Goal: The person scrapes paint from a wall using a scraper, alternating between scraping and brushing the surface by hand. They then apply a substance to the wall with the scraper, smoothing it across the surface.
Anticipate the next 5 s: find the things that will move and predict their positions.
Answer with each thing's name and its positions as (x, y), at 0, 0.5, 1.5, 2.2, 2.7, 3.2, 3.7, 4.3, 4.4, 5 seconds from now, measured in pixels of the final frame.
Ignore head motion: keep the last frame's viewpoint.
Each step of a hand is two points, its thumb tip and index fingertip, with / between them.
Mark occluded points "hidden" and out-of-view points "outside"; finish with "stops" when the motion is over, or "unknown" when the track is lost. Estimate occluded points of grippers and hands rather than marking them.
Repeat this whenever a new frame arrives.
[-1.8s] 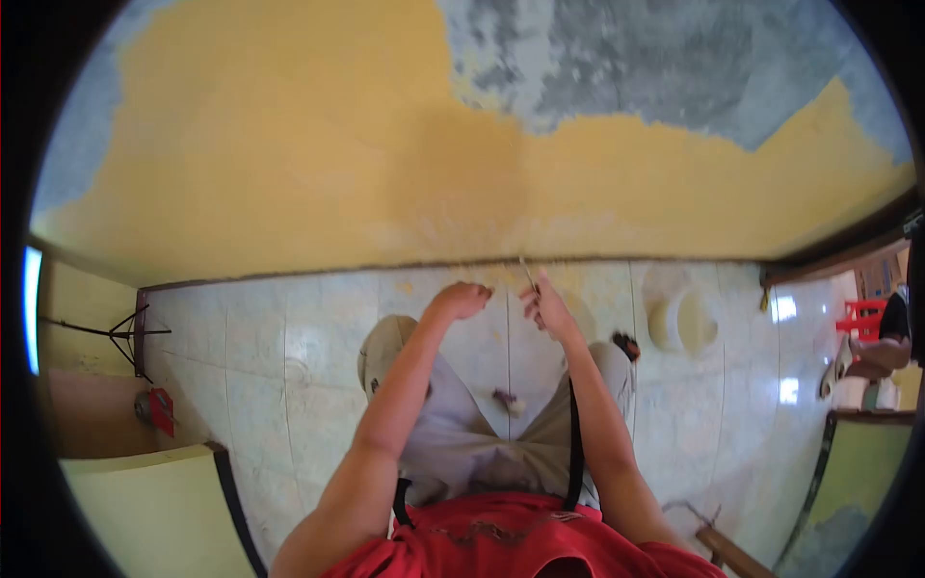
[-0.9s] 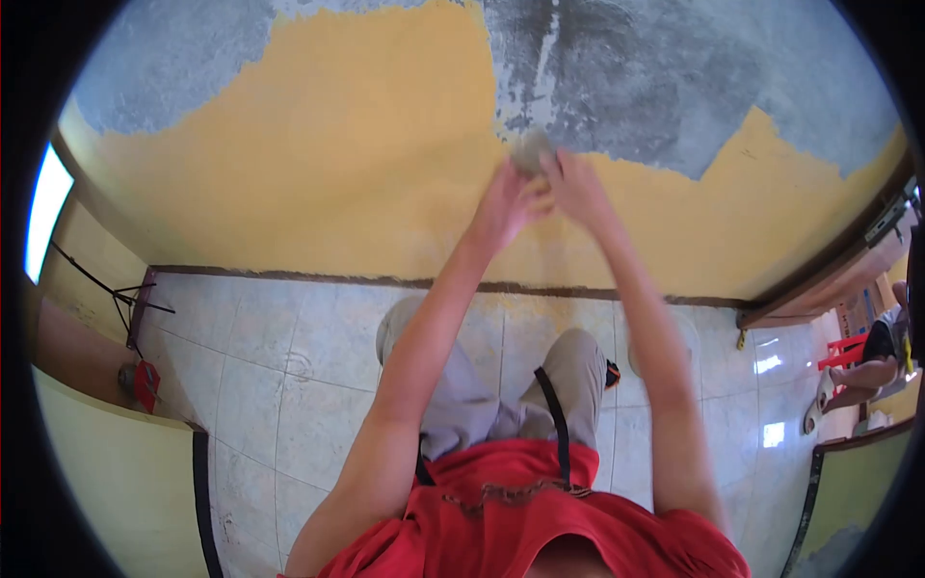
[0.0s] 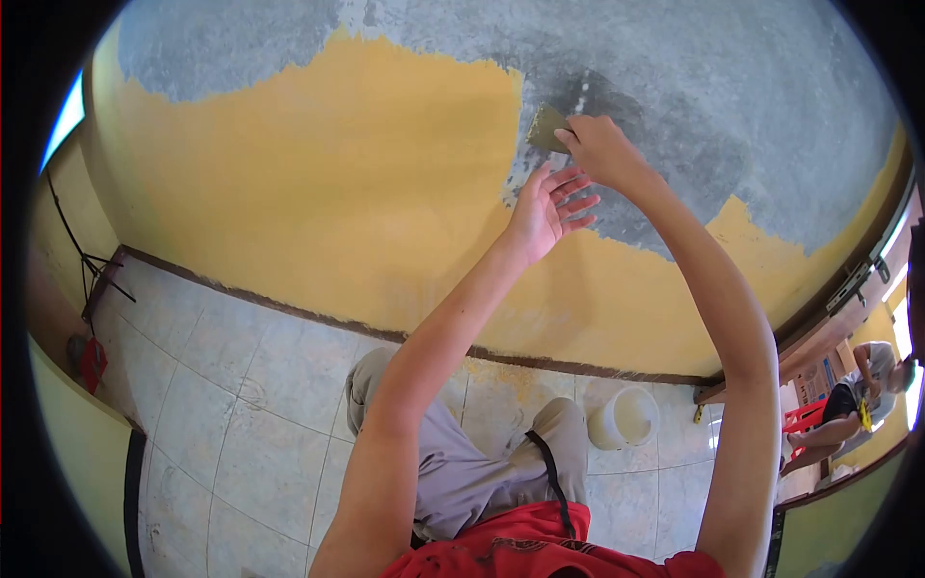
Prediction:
metal paint scraper with wooden handle: (559, 134) (544, 134) (531, 125) (535, 121) (536, 124) (518, 110) (539, 124) (536, 113) stops
left hand: (547, 163)/(577, 172) (525, 148)/(547, 152) (523, 138)/(542, 142) (523, 134)/(541, 142) (518, 134)/(533, 143) (515, 131)/(530, 132) (529, 136)/(543, 140) (518, 124)/(531, 133) stops
right hand: (562, 133)/(575, 140) (545, 134)/(561, 146) (527, 126)/(549, 138) (533, 124)/(555, 140) (528, 125)/(545, 142) (515, 110)/(541, 124) (543, 125)/(558, 143) (533, 114)/(546, 132) (526, 110)/(547, 129) (525, 104)/(546, 116)

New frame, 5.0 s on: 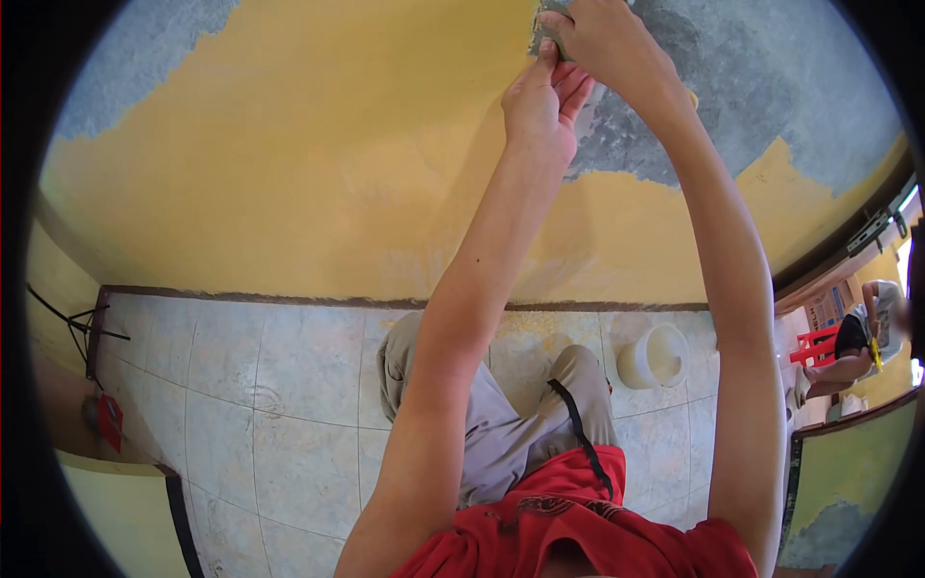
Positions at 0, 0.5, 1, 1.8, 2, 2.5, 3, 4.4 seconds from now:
metal paint scraper with wooden handle: (556, 26) (431, 40) (580, 23) outside outside outside outside (511, 361)
left hand: (542, 44)/(557, 49) (440, 57)/(465, 45) (569, 51)/(581, 50) (552, 15)/(572, 25) (554, 18)/(570, 26) (556, 18)/(572, 19) (551, 20)/(566, 24) (535, 336)/(531, 339)
right hand: (551, 20)/(578, 37) (452, 66)/(465, 64) (593, 29)/(601, 50) outside/(592, 21) outside/(589, 29) (558, 0)/(582, 16) outside/(583, 19) (504, 348)/(498, 339)

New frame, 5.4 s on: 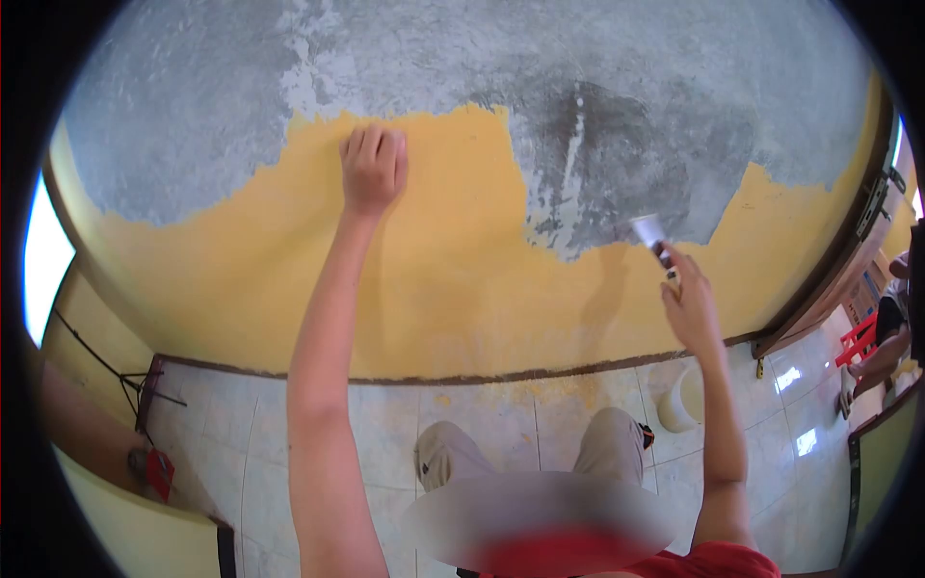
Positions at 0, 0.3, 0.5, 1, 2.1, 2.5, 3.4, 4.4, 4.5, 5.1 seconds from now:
metal paint scraper with wooden handle: (658, 246) (556, 276) (563, 269) (498, 230) (544, 232) (587, 352) (577, 344) (555, 197) (553, 195) (544, 191)
left hand: (398, 132)/(396, 137) (390, 148)/(390, 147) (385, 149)/(389, 150) (391, 153)/(390, 161) (403, 162)/(399, 167) (400, 165)/(401, 195) (499, 418)/(498, 426) (539, 213)/(561, 200) (543, 210)/(565, 198) (540, 208)/(558, 192)
right hand: (673, 287)/(668, 246) (573, 300)/(569, 273) (579, 288)/(578, 264) (519, 267)/(505, 231) (549, 271)/(549, 239) (598, 363)/(592, 349) (584, 354)/(581, 332) (559, 203)/(577, 213) (557, 202)/(576, 213) (544, 200)/(570, 211)

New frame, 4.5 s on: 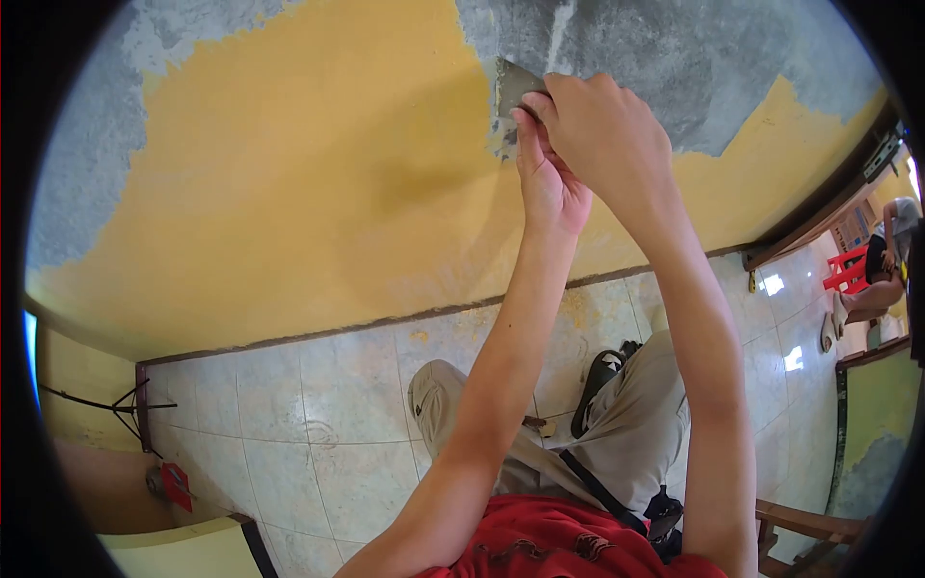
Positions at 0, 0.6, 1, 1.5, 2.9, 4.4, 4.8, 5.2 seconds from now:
metal paint scraper with wooden handle: (532, 91) (517, 85) (524, 89) (504, 81) (512, 69) (477, 60) (472, 69) (453, 80)
left hand: (516, 113)/(548, 94) (511, 111)/(538, 87) (503, 114)/(525, 101) (500, 109)/(524, 88) (497, 90)/(513, 85) (479, 84)/(504, 62) (453, 93)/(475, 83) (469, 114)/(492, 89)
right hand: (540, 101)/(568, 115) (519, 98)/(560, 114) (513, 94)/(552, 113) (498, 94)/(546, 110) (504, 62)/(548, 84) (476, 62)/(526, 72) (457, 69)/(507, 91) (451, 96)/(495, 100)

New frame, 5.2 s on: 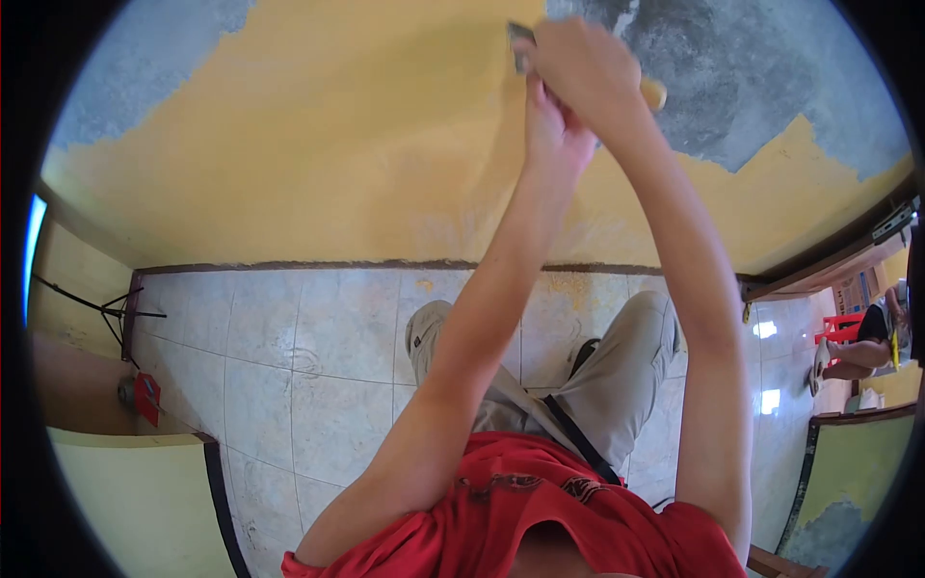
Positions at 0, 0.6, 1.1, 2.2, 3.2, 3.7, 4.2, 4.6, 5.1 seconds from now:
metal paint scraper with wooden handle: (532, 45) (552, 136) (528, 219) (571, 93) (547, 93) outside (501, 111) (506, 140) (526, 102)
left hand: (537, 74)/(557, 61) (369, 402)/(376, 399) (431, 310)/(436, 309) (558, 105)/(572, 104) (313, 47)/(307, 24) (281, 57)/(268, 20) (284, 59)/(270, 22) stops
right hand: (528, 56)/(559, 69) (550, 149)/(547, 173) (534, 225)/(531, 234) (571, 95)/(590, 116) (541, 93)/(545, 107) outside/(474, 17) (490, 103)/(495, 141) (480, 150)/(536, 144) (501, 115)/(557, 105)

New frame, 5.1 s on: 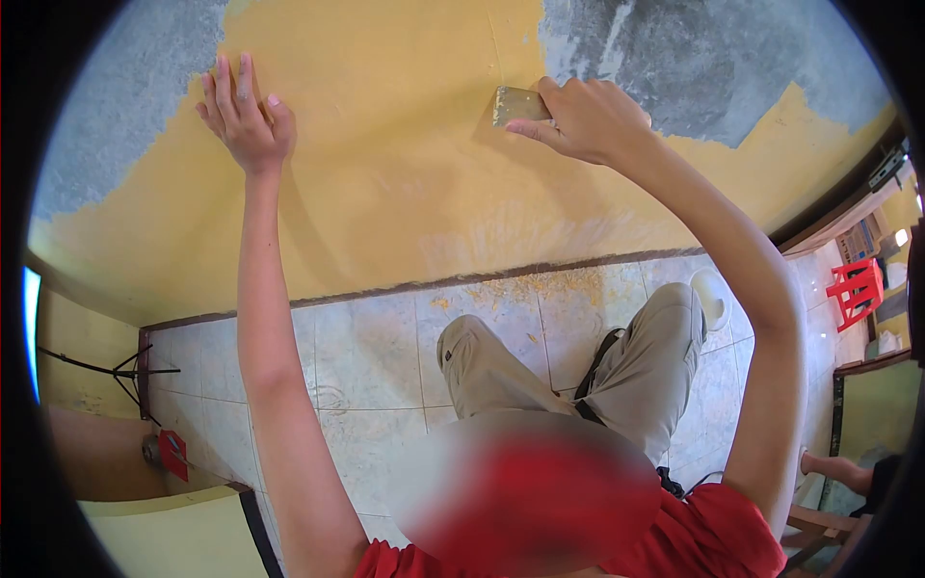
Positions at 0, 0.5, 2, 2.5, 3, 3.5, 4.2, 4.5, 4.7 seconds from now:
metal paint scraper with wooden handle: (535, 108) (547, 99) (569, 73) (558, 60) (537, 54) (592, 40) (536, 20) stops
right hand: (513, 127)/(564, 108) (530, 119)/(586, 106) (551, 95)/(607, 80) (536, 81)/(604, 82) (513, 79)/(578, 67) (563, 67)/(623, 60) (507, 45)/(583, 43) (513, 43)/(579, 30) (515, 46)/(577, 30)

